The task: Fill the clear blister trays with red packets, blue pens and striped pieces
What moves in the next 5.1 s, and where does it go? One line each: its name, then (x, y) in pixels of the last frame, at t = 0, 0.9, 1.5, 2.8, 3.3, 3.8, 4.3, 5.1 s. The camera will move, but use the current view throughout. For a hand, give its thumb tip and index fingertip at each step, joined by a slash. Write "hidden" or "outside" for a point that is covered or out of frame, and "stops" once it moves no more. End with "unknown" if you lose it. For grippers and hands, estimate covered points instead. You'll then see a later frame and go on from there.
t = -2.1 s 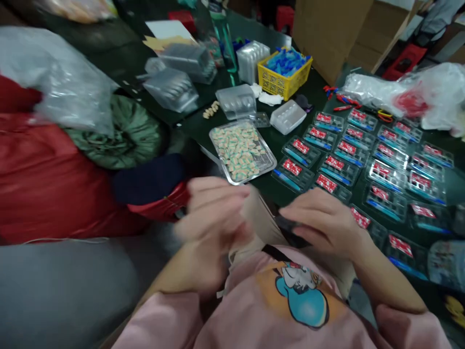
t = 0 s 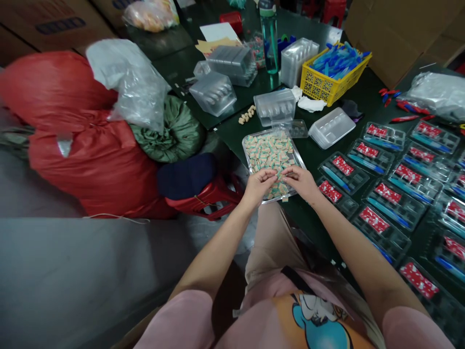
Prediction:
beige piece with green stripe: hidden hidden hidden (278, 178) (290, 186) (354, 202) (352, 203) (348, 204)
left hand: (280, 178)/(276, 175) (280, 177)/(277, 177) (279, 179)/(276, 177) (280, 184)/(275, 179) (285, 189)/(285, 182) (278, 189)/(280, 185) stops
right hand: (281, 180)/(281, 176) (281, 182)/(283, 176) (282, 179)/(285, 175) (283, 181)/(283, 182) (290, 187)/(288, 184) (353, 201)/(352, 200) (352, 203)/(349, 203) (352, 204)/(350, 207)

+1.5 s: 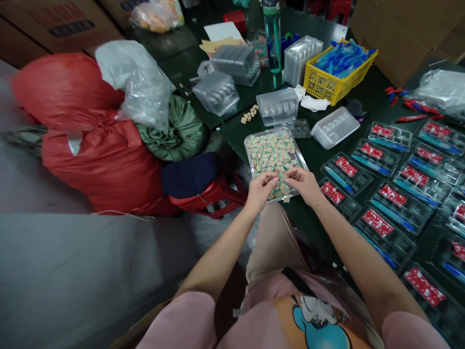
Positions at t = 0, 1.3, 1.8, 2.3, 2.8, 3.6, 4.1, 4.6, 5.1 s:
beige piece with green stripe: hidden (279, 179) (291, 186) (357, 204) (355, 205) stops
left hand: (280, 179)/(278, 177) (281, 185)/(277, 180) (287, 190)/(287, 183) (280, 190)/(281, 186) (280, 190)/(283, 186) (280, 190)/(283, 187) (278, 191)/(282, 190) (276, 187)/(277, 190) (275, 184)/(278, 186)
right hand: (283, 180)/(286, 176) (284, 182)/(285, 183) (291, 187)/(289, 185) (356, 204)/(355, 202) (355, 205)/(352, 205) (355, 206)/(352, 209) (288, 210)/(287, 211) (292, 196)/(286, 196) (283, 188)/(282, 187)

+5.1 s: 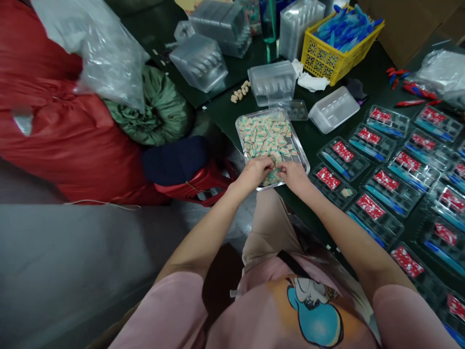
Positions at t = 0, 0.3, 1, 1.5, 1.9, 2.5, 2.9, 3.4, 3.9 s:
left hand: (269, 169)/(272, 172) (270, 170)/(273, 170) (265, 168)/(266, 163) (267, 170)/(267, 163) (268, 171)/(273, 169) (267, 172)/(273, 172) (268, 172)/(267, 170) (271, 169)/(268, 166) (272, 167)/(271, 164)
right hand: (278, 174)/(276, 173) (277, 175)/(276, 171) (278, 170)/(275, 164) (279, 170)/(275, 166) (280, 166)/(277, 164) (282, 171)/(276, 166) (283, 172)/(281, 170) stops

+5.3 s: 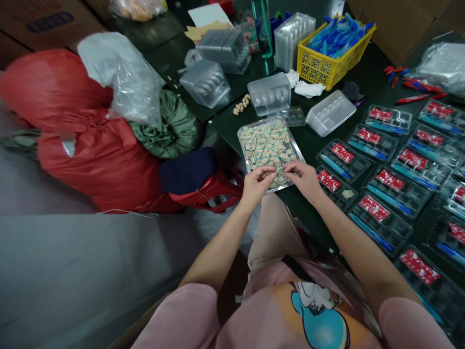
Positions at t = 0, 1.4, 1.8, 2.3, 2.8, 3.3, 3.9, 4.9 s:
beige piece with green stripe: (280, 174) (281, 172) (304, 183) (409, 202) (368, 191) (369, 158) (360, 160) (360, 159)
left hand: (278, 174)/(275, 170) (279, 174)/(278, 170) (304, 179)/(300, 175) (302, 173)/(297, 170) (283, 176)/(278, 174) (290, 176)/(285, 174) (285, 176)/(281, 174) (285, 174)/(281, 171)
right hand: (283, 174)/(284, 174) (284, 175)/(284, 174) (306, 187)/(303, 189) (404, 205)/(402, 199) (367, 194)/(367, 192) (368, 161)/(368, 160) (363, 160)/(359, 158) (363, 157)/(358, 159)

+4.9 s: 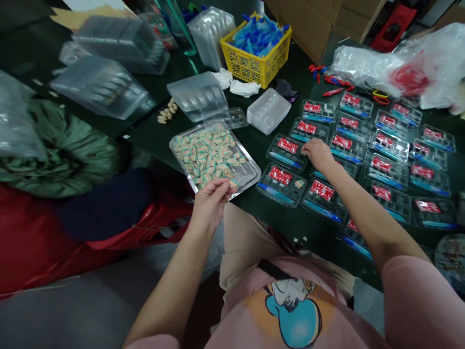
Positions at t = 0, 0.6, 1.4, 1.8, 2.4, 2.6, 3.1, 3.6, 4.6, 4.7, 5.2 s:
beige piece with green stripe: hidden hidden hidden hidden hidden hidden (232, 164) (235, 164) (236, 165) (235, 167) (245, 160)
beige piece with green stripe: hidden hidden hidden hidden (242, 158) (243, 158) (243, 159) (244, 160) (252, 160) (254, 160) (256, 184)
left hand: (231, 183)/(227, 182) (228, 183)/(224, 182) (205, 173)/(206, 170) (221, 166)/(226, 165) (227, 166)/(235, 164) (227, 166)/(237, 163) (226, 163)/(233, 163) (229, 165)/(237, 163) (233, 166)/(238, 166) (233, 167)/(237, 168) (246, 166)/(248, 154)
right hand: (306, 150)/(303, 152) (253, 163)/(251, 162) (239, 155)/(237, 154) (239, 157)/(237, 158) (243, 158)/(240, 156) (244, 159)/(242, 157) (244, 159)/(242, 159) (246, 161)/(243, 160) (251, 160)/(250, 159) (253, 161)/(253, 160) (256, 183)/(251, 162)

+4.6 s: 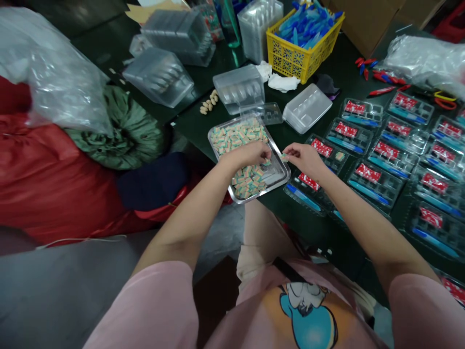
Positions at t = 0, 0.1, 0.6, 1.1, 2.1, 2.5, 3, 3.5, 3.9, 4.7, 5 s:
beige piece with green stripe: (266, 161) (265, 163) (281, 159) (272, 164) (260, 171) (265, 169) (360, 129) (367, 131) (368, 132) hidden hidden
beige piece with green stripe: (285, 158) (288, 159) (287, 185) (270, 189) (268, 195) (272, 195) (356, 212) (390, 226) (391, 221) (389, 225) (374, 232)
left hand: (263, 162)/(267, 162) (264, 163)/(267, 164) (280, 165)/(284, 153) (268, 169)/(276, 158) (264, 176)/(258, 169) (268, 174)/(261, 165) (356, 133)/(354, 129) (361, 131)/(364, 131) (359, 133)/(366, 134) (367, 136)/(363, 139) (370, 143)/(366, 145)
right hand: (284, 158)/(283, 157) (287, 160)/(286, 159) (288, 183)/(285, 161) (271, 189)/(271, 159) (270, 196)/(266, 166) (272, 194)/(267, 166) (358, 214)/(362, 192) (391, 229)/(394, 211) (393, 224)/(394, 209) (395, 230)/(389, 215) (382, 239)/(378, 222)

